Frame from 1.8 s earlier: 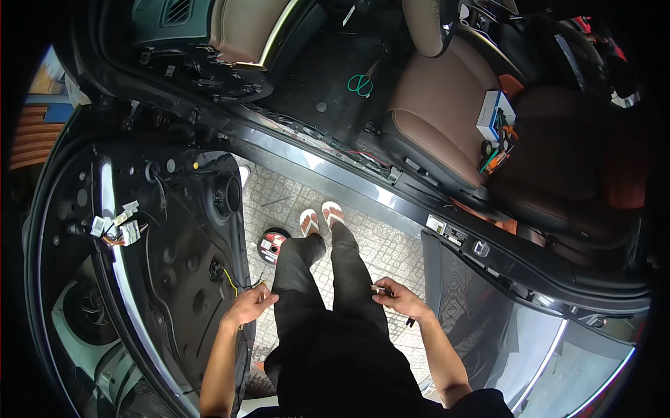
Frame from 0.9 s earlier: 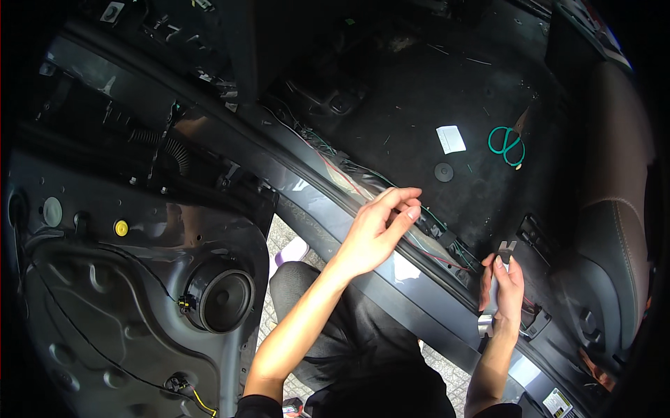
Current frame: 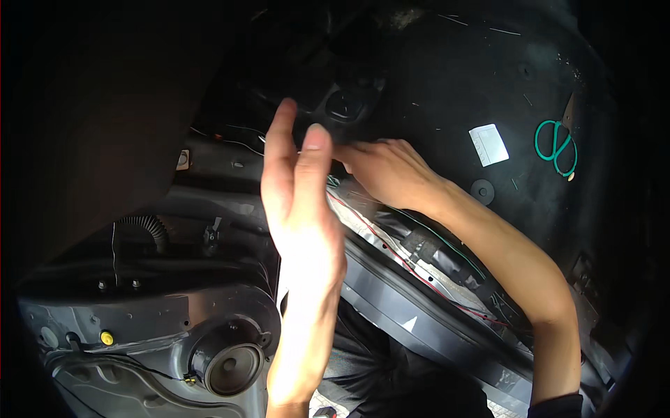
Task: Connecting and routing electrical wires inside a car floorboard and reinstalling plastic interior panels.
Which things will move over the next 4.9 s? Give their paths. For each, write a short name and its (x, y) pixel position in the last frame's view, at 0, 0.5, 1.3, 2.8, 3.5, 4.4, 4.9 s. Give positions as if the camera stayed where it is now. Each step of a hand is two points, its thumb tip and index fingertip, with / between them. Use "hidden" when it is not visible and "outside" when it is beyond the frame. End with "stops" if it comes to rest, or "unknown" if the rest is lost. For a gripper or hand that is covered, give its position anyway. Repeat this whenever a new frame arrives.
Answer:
flat metal pry tool: hidden hidden hidden (268, 219) hidden (387, 118) (387, 118)
small orange cap: hidden hidden hidden (204, 220) (246, 250) hidden hidden
black plastic footrest panel: (319, 90) (313, 82) (305, 106) (296, 106) (295, 109) (303, 116) (298, 123)
left hand: (309, 128)/(291, 105) (361, 151)/(304, 97) (338, 202)/(307, 159) (206, 238)/(208, 218) (213, 264)/(226, 250) (231, 130)/(210, 128) (208, 159)/(200, 149)
right hand: (351, 166)/(323, 151) (303, 150)/(290, 137) (267, 167)/(226, 149) (307, 213)/(252, 215) (333, 105)/(327, 86) (251, 152)/(258, 140) (242, 148)/(242, 123)

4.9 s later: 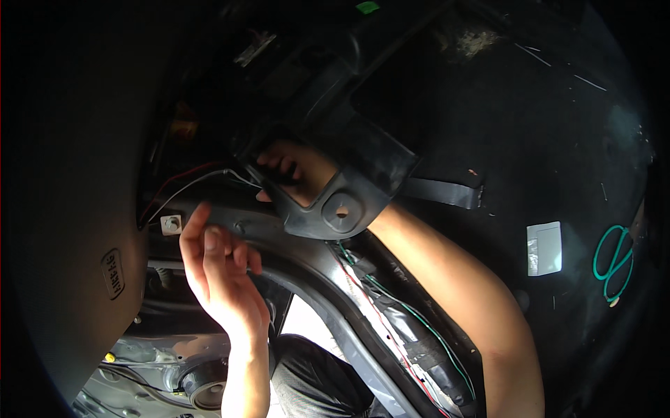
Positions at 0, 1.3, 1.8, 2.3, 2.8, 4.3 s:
black plastic footrest panel: (327, 183) (334, 171) stops
left hand: (206, 232)/(206, 206) (400, 365)/(450, 338) (438, 338)/(434, 327) (415, 343)/(412, 336) (406, 339)/(413, 340) (418, 327)/(426, 323)
right hand: (263, 195)/(267, 163) (400, 395)/(410, 366) (547, 128)/(543, 106) (518, 49)/(515, 46) (547, 77)/(547, 64) (569, 142)/(569, 133)

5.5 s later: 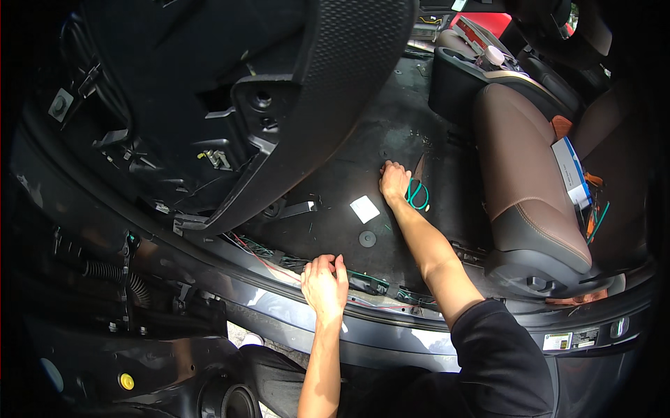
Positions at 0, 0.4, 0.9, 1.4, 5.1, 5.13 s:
left hand: (340, 259)/(334, 263) (332, 258)/(328, 265) (333, 287)/(321, 280) (425, 292)/(418, 287) (470, 126)/(463, 137) (470, 126)/(464, 137)
right hand: (383, 174)/(385, 170) (342, 159)/(343, 159) (443, 332)/(443, 327) (503, 338)/(499, 335) (466, 58)/(468, 60) (467, 54)/(468, 56)

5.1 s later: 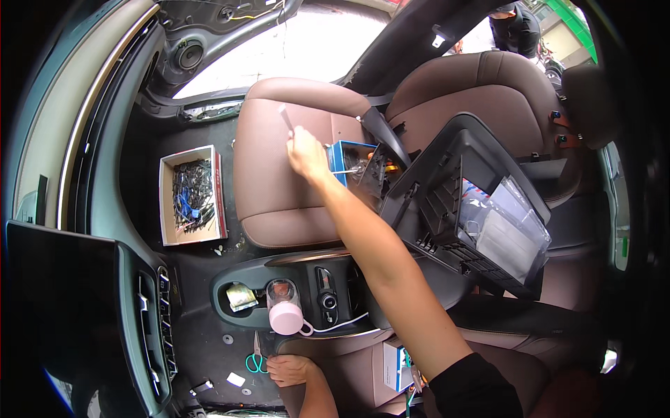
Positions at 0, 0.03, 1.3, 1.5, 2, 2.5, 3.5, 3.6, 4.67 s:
short black cable with white module and plug: (288, 122) (297, 112) outside outside (261, 373) (257, 389) (264, 381) stops
left hand: (280, 349)/(279, 347) (280, 349)/(279, 347) outside outside outside (258, 416)/(260, 408) (316, 372)/(323, 369) (308, 368)/(314, 367) outside
right hand: (288, 150)/(294, 146) (290, 141)/(294, 139) outside outside (267, 401)/(263, 392) (266, 415)/(263, 412) (294, 413)/(289, 409) (294, 413)/(289, 408) outside

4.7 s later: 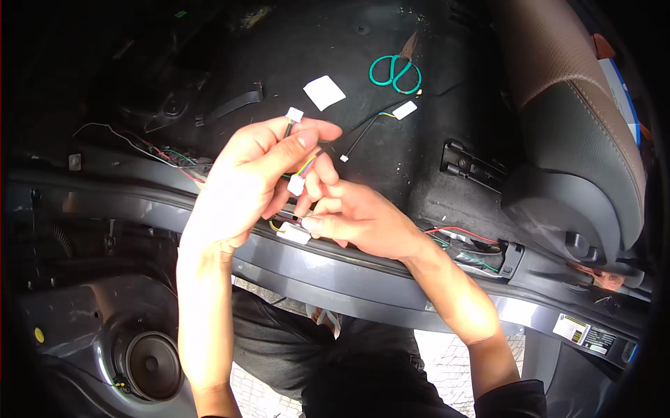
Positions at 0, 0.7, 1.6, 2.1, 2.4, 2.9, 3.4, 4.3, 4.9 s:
short black cable with white module and plug: (293, 172) (368, 167) (370, 190) (372, 192) (378, 197) (374, 210) (384, 215) (379, 200) (369, 194)
left hand: (314, 125)/(333, 136) (297, 222)/(303, 206) (310, 219)/(309, 208) (312, 234)/(311, 217) (315, 237)/(311, 221) (329, 249)/(322, 234) (336, 252)/(330, 247) (330, 228)/(329, 216) (334, 225)/(333, 216)
right hand: (309, 218)/(302, 199) (368, 168)/(362, 161) (340, 218)/(337, 200) (340, 225)/(341, 208) (339, 228)/(341, 213) (343, 245)/(342, 227) (346, 253)/(344, 240) (337, 208)/(341, 226) (335, 202)/(343, 220)

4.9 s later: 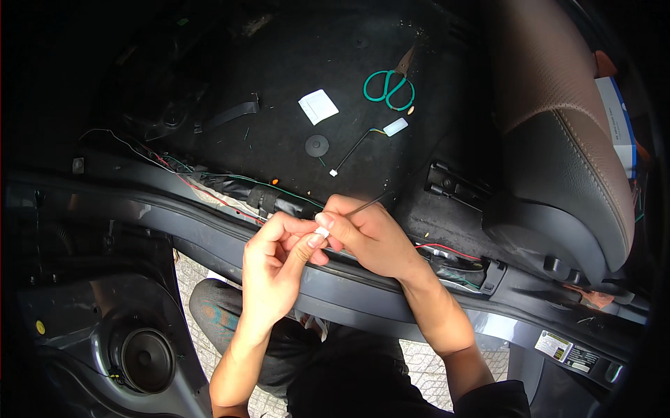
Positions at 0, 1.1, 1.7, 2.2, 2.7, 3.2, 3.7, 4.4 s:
short black cable with white module and plug: (355, 211) (265, 185) outside outside outside outside outside outside
left hand: (322, 238)/(321, 229) (265, 119)/(268, 120) outside outside outside outside outside outside
right hand: (324, 217)/(330, 233) (257, 141)/(258, 109) outside outside outside outside outside outside

